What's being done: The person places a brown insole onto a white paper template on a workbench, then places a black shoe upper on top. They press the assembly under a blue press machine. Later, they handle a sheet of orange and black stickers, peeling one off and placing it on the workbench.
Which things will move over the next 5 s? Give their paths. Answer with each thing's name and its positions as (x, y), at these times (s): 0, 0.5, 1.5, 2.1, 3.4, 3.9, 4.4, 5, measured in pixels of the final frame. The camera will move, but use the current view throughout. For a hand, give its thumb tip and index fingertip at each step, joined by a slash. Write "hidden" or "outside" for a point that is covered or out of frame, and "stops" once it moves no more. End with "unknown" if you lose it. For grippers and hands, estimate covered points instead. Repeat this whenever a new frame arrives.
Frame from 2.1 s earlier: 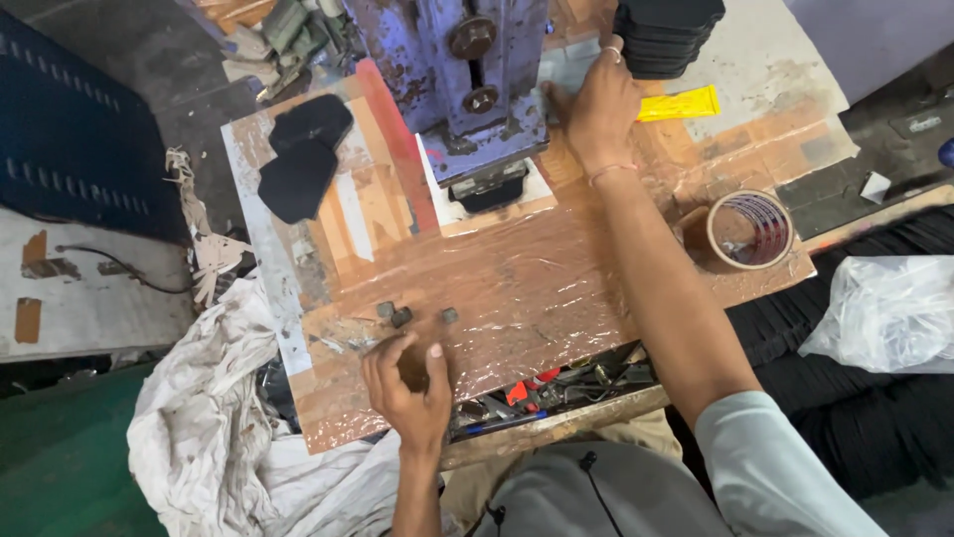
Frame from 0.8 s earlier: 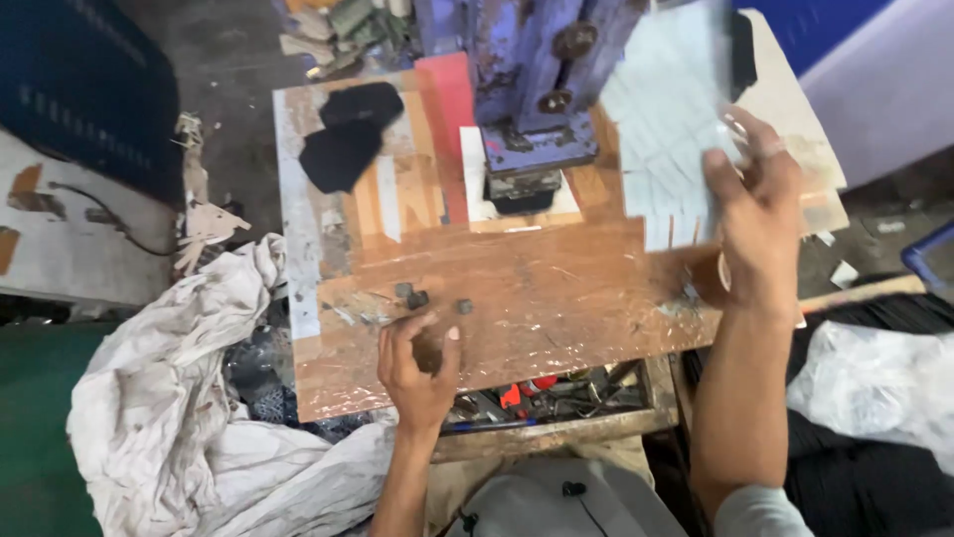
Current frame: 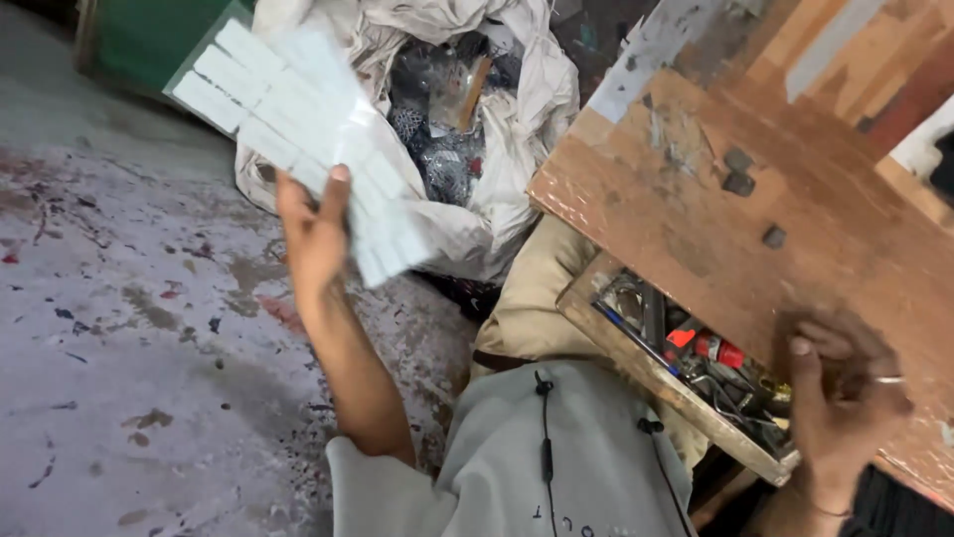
pale blue backing sheet: (306, 142) (445, 144) hidden hidden hidden hidden hidden hidden
left hand: (341, 168)/(316, 132) (416, 207)/(387, 171) (896, 336)/outside outside unknown
right hand: (823, 338)/(852, 316) (779, 309)/(786, 306) outside outside unknown

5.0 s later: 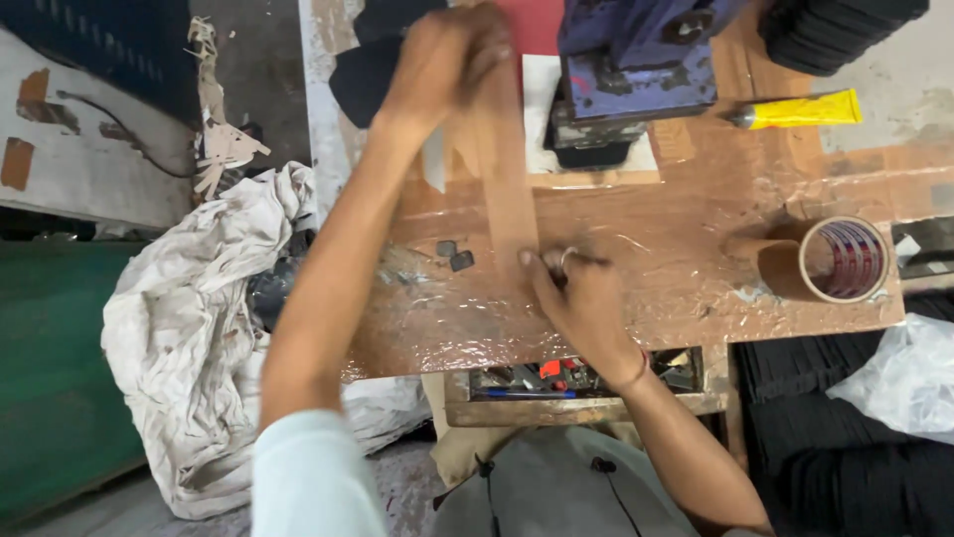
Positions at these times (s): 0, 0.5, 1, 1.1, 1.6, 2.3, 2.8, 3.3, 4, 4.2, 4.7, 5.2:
strip of brown tape: (505, 157) (500, 118) (500, 103) (503, 123) (511, 124) (511, 124) (511, 124) (511, 124) hidden hidden hidden hidden
small dark grey square: (446, 248) (446, 248) (446, 248) (446, 248) (446, 248) (446, 248) (446, 248) (441, 260) (434, 277) hidden hidden hidden
left hand: (503, 52)/(495, 35) (536, 31)/(525, 17) unknown
right hand: (528, 258)/(546, 286) (521, 213)/(539, 241) (521, 219)/(548, 236) (522, 235)/(555, 245) (554, 279)/(576, 279) (535, 315)/(523, 304) (540, 315)/(527, 303) (540, 302)/(530, 289) (633, 370)/(625, 354) (637, 395)/(634, 378) (563, 375)/(567, 362) (577, 365)/(601, 354)

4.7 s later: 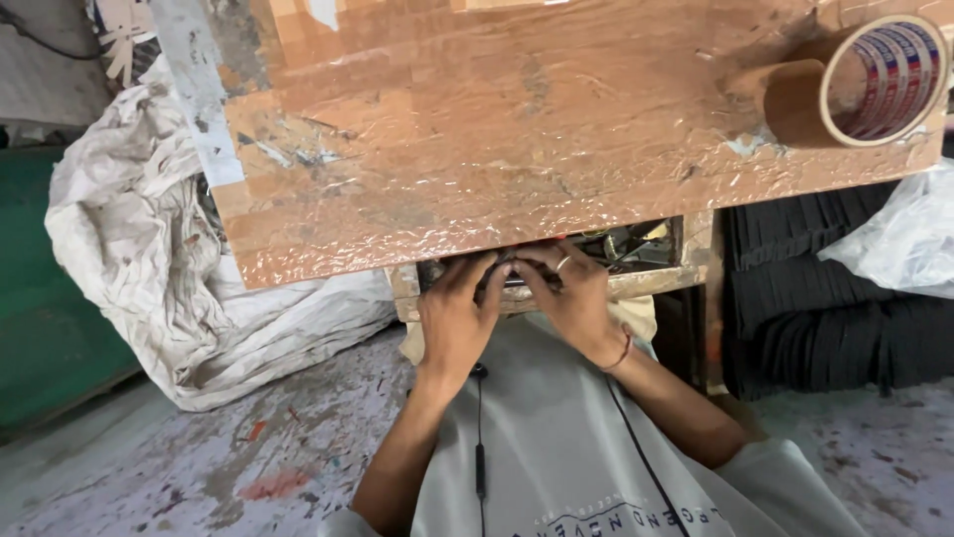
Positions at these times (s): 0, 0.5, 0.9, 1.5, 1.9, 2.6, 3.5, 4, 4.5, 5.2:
left hand: (504, 269)/(495, 254) (505, 273)/(488, 246) (510, 273)/(494, 246) (544, 258)/(525, 232) (543, 255)/(533, 233) (553, 245)/(553, 232) (532, 236)/(530, 236) (532, 234)/(524, 223) (517, 226)/(517, 219) (515, 267)/(518, 250)
right hand: (523, 264)/(526, 250) (537, 252)/(565, 237) (547, 246)/(574, 252) (581, 220)/(586, 198) (577, 231)/(575, 220) (606, 223)/(599, 216) (579, 216)/(584, 195) (568, 220)/(578, 190) (577, 203)/(584, 183) (581, 207)/(594, 179)

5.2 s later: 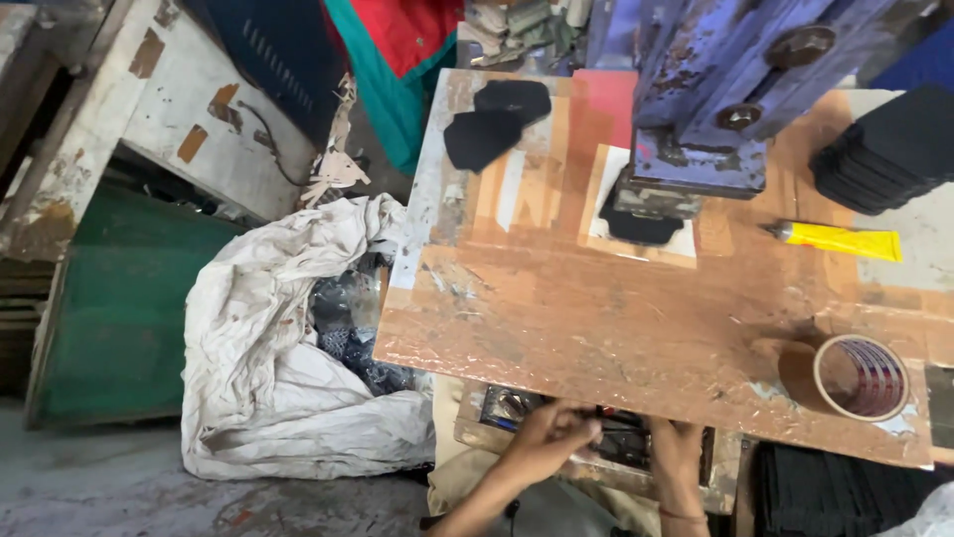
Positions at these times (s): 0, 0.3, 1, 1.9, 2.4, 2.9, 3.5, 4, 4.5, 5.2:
black fabric piece: (481, 139) (481, 139) (481, 139) (481, 139) (481, 139) (493, 111) (458, 93) hidden hidden hidden
black fabric piece: (514, 100) (514, 100) (514, 100) (514, 100) (514, 100) (515, 85) (472, 73) hidden hidden hidden
stack of orange and black sticker sheets: hidden (504, 84) (493, 104) (495, 72) (391, 273) (407, 310) (424, 287) (420, 288) (411, 289) (500, 324)
left hand: (591, 423)/(593, 411) (552, 378)/(555, 344) (464, 81)/(437, 108) (494, 72)/(465, 60) (371, 284)/(366, 248) (407, 326)/(402, 294) (422, 289)/(415, 275) (412, 284)/(405, 273) (404, 290)/(401, 272) (479, 283)/(470, 233)
right hand: (650, 398)/(664, 380) (677, 441)/(684, 424) (668, 363)/(677, 352) (661, 357)/(668, 346) (498, 170)/(529, 131) (506, 102)/(531, 92) (475, 89)/(478, 63) unknown

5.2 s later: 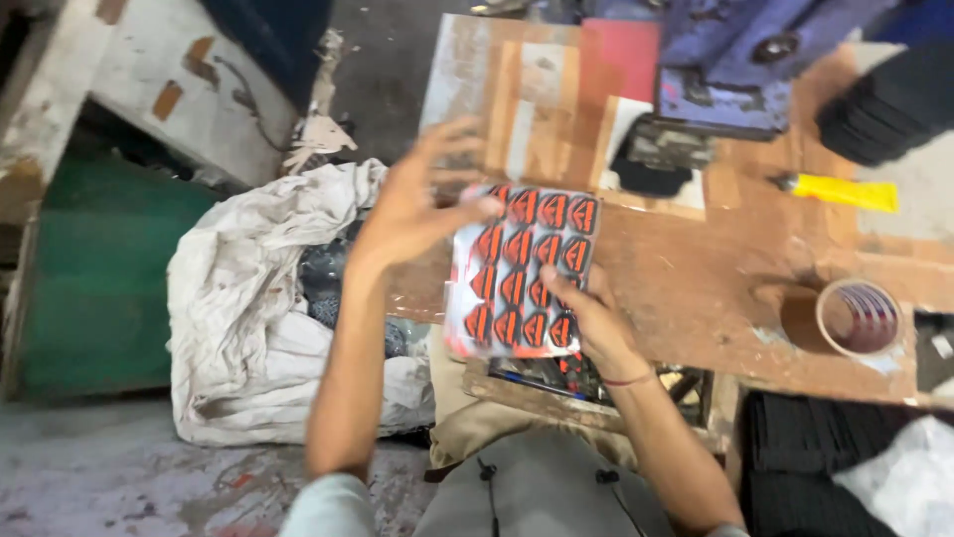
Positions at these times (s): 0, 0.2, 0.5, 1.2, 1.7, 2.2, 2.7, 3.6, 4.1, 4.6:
stack of orange and black sticker sheets: (525, 270) (554, 255) (543, 303) (517, 318) (489, 311) (489, 313) (502, 308) stops
left hand: (501, 230)/(489, 178) (463, 297)/(458, 259) (414, 303)/(493, 276) (503, 341)/(495, 304) (466, 319)/(468, 292) (469, 321)/(470, 298) (481, 319)/(480, 294) stops
right hand: (542, 277)/(534, 262) (579, 258)/(568, 242) (570, 297)/(558, 279) (546, 307)/(546, 278) (629, 303)/(613, 268) (597, 315)/(587, 311) (609, 309)/(603, 306) stops

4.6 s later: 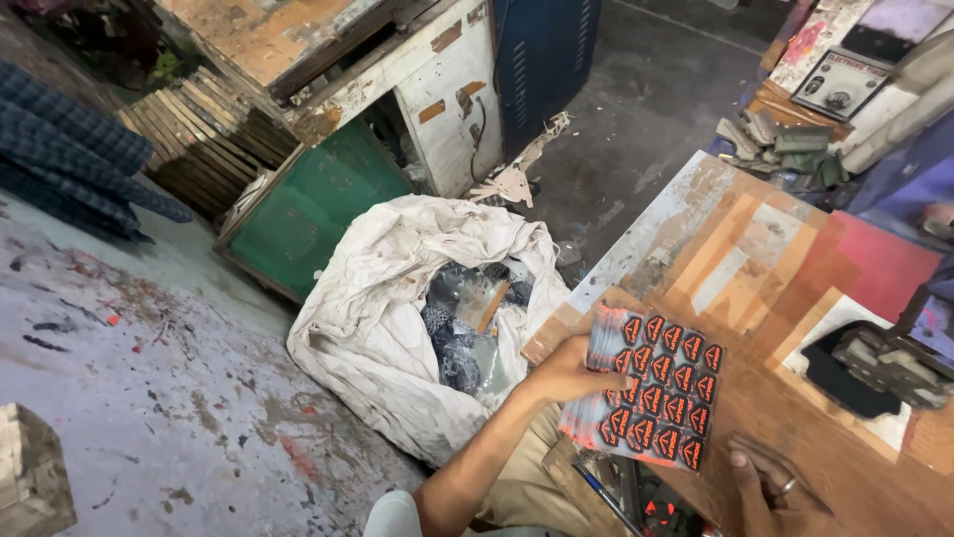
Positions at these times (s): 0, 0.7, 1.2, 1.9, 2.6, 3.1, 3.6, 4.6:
stack of orange and black sticker sheets: (648, 388) (651, 387) (646, 380) (619, 397) (613, 395) (604, 386) (596, 387) (581, 385)
orange and black sticker sheet: hidden hidden hidden (691, 364) (770, 401) hidden hidden hidden
orange and black sticker sheet: hidden hidden hidden hidden (647, 386) (759, 417) (784, 404) hidden
orange and black sticker sheet: hidden hidden hidden hidden hidden hidden (680, 401) (742, 394)
left hand: (624, 386)/(633, 365) (628, 385)/(636, 361) (620, 378)/(622, 362) (597, 410)/(603, 374) (582, 410)/(589, 363) (576, 407)/(581, 363) (583, 414)/(591, 366) (544, 390)/(565, 364)
right hand: (743, 457)/(740, 450) (745, 456)/(743, 449) (735, 446)/(745, 425) (724, 408)/(728, 402) (692, 409)/(698, 405) (812, 452)/(807, 461) (724, 428)/(733, 429) (866, 508)/(879, 499)

